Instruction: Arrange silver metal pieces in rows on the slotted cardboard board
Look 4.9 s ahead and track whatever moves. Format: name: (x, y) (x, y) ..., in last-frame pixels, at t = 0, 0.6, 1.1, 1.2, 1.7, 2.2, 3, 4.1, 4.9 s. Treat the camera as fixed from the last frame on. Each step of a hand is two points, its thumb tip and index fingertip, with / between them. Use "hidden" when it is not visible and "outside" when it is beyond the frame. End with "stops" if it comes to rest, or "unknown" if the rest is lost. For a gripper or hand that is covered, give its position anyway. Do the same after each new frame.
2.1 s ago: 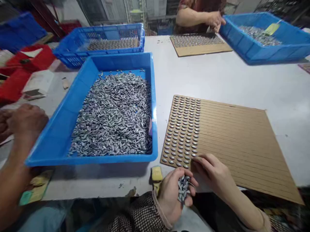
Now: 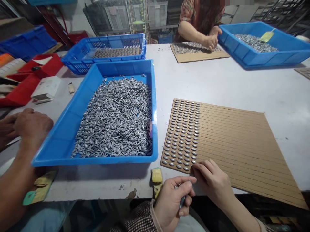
handful of silver metal pieces: (182, 198) (182, 187) (186, 199) (186, 198) (185, 198) (187, 186) (191, 199) (193, 202) (196, 202)
oval silver metal piece: hidden hidden hidden hidden hidden (201, 188) (206, 176) (199, 173) (201, 173)
left hand: (192, 183)/(194, 181) (196, 181)/(190, 188) (191, 190)/(191, 183) (192, 188)/(191, 186) (192, 182)/(193, 187) (202, 185)/(196, 185) (196, 181)/(199, 183) (196, 186)/(197, 186) (198, 184)/(199, 179)
right hand: (197, 169)/(193, 169) (199, 188)/(194, 184) (201, 178)/(194, 171) (199, 177)/(191, 171) (197, 177)/(190, 171) (205, 192)/(203, 195) (215, 181)/(207, 175) (207, 178)/(201, 175) (209, 193)/(201, 187)

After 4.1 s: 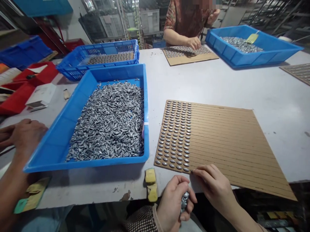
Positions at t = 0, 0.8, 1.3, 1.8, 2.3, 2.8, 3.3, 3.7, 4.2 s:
handful of silver metal pieces: (185, 200) (188, 200) (184, 190) (188, 200) (186, 199) (184, 193) (186, 190) (179, 181) (183, 195)
oval silver metal piece: hidden (192, 184) (197, 188) (192, 191) (194, 168) (192, 166) (194, 163) stops
left hand: (188, 184)/(189, 184) (189, 182)/(191, 177) (196, 183)/(194, 188) (194, 184)/(196, 197) (188, 180)/(188, 186) (186, 173)/(190, 181) (187, 170)/(188, 181) (189, 170)/(188, 181) (185, 176)/(187, 177)
right hand: (199, 175)/(193, 173) (200, 189)/(192, 184) (203, 198)/(198, 189) (204, 200)/(195, 193) (202, 173)/(194, 169) (200, 170)/(192, 168) (200, 191)/(195, 186) (197, 188)/(189, 181) (200, 166)/(191, 163)

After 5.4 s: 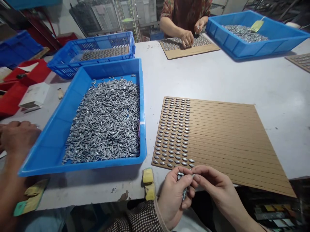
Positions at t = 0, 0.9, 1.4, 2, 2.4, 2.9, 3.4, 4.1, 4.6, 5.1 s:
handful of silver metal pieces: (183, 187) (176, 190) (179, 185) (182, 186) (182, 185) (183, 185) (182, 183) (176, 182) (177, 180) (177, 172)
oval silver metal piece: (193, 175) (190, 159) (190, 157) stops
oval silver metal piece: hidden hidden hidden (190, 167) (190, 171) (199, 169) (204, 163) (193, 152) (190, 152) (192, 150)
left hand: (192, 175)/(189, 174) (175, 168)/(183, 169) (184, 168)/(187, 172) (188, 168)/(187, 167) (188, 166)/(187, 166) (190, 169)/(190, 171) (190, 172)/(189, 164) (183, 166)/(183, 167) (184, 164)/(184, 164) (191, 167)/(190, 165)
right hand: (197, 178)/(195, 175) (198, 161)/(192, 159) (196, 160)/(190, 158) (195, 168)/(190, 167) (195, 175)/(190, 170) (201, 171)/(198, 168) (207, 166)/(204, 161) (199, 156)/(193, 155) (198, 157)/(190, 154) (195, 169)/(193, 167)

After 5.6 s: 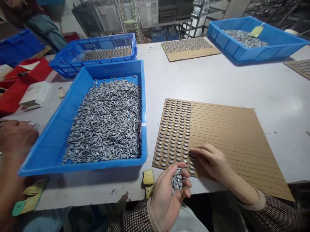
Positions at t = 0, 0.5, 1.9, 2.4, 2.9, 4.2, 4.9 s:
handful of silver metal pieces: (177, 182) (181, 180) hidden hidden hidden (180, 160) (186, 165)
oval silver metal piece: (191, 151) (191, 150) (192, 145) stops
oval silver metal piece: hidden hidden hidden hidden hidden (194, 157) (198, 151)
left hand: (177, 166)/(182, 165) (183, 166)/(188, 166) unknown
right hand: (198, 154)/(191, 153) (198, 154)/(190, 152) (198, 171)/(193, 169) (207, 161)/(201, 158) (207, 150)/(202, 149) (200, 164)/(195, 161) (202, 158)/(196, 150)

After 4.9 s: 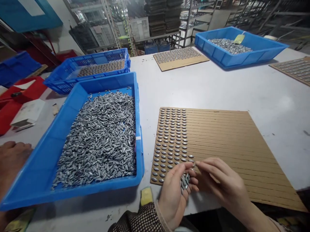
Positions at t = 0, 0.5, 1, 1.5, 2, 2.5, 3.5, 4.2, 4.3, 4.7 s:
handful of silver metal pieces: (185, 181) (182, 181) (176, 174) (179, 181) (183, 185) (175, 174) (179, 181) (175, 172) (176, 172) (178, 178)
oval silver metal piece: (197, 164) (189, 151) (190, 152) (190, 152) (190, 152) (190, 152) hidden hidden hidden hidden
oval silver metal piece: hidden hidden (190, 170) (202, 154) (188, 147) stops
oval silver metal piece: hidden hidden hidden hidden hidden (189, 170) (189, 143) stops
oval silver metal piece: hidden hidden hidden hidden hidden hidden hidden hidden (188, 168) (193, 154)
left hand: (185, 166)/(191, 165) (183, 164)/(185, 170) (190, 170)/(187, 169) (179, 167)/(187, 164) (188, 168)/(189, 175) (187, 168)/(184, 173) (184, 166)/(186, 164) (186, 168)/(184, 170) (187, 168)/(184, 173) (178, 162)/(184, 163)
right hand: (202, 171)/(194, 163) (196, 155)/(188, 153) (198, 172)/(192, 170) (207, 160)/(203, 156) (194, 149)/(188, 149) (199, 169)/(192, 163) (193, 145)/(190, 146) (198, 173)/(189, 167) (196, 174)/(190, 175) (199, 159)/(193, 159)

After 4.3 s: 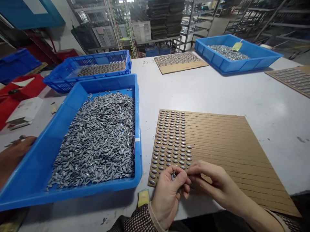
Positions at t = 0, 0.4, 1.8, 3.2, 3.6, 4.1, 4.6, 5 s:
handful of silver metal pieces: (174, 175) (176, 181) (174, 176) (180, 180) (173, 174) (174, 176) (180, 181) (179, 175)
oval silver metal piece: (187, 171) (192, 158) (189, 144) (189, 144) (189, 144) (189, 144) (189, 144) hidden
oval silver metal piece: hidden hidden (188, 171) (189, 140) stops
left hand: (186, 171)/(183, 176) (176, 165)/(183, 166) (186, 170)/(184, 173) (180, 165)/(182, 169) (183, 167)/(182, 173) (184, 167)/(186, 177) (185, 174)/(186, 169) (189, 175)/(187, 169)
right hand: (195, 178)/(188, 178) (198, 163)/(191, 162) (191, 174)/(186, 172) (196, 162)/(187, 158) (191, 175)/(185, 173) (198, 182)/(185, 174) (205, 141)/(203, 143) (190, 143)/(189, 141)

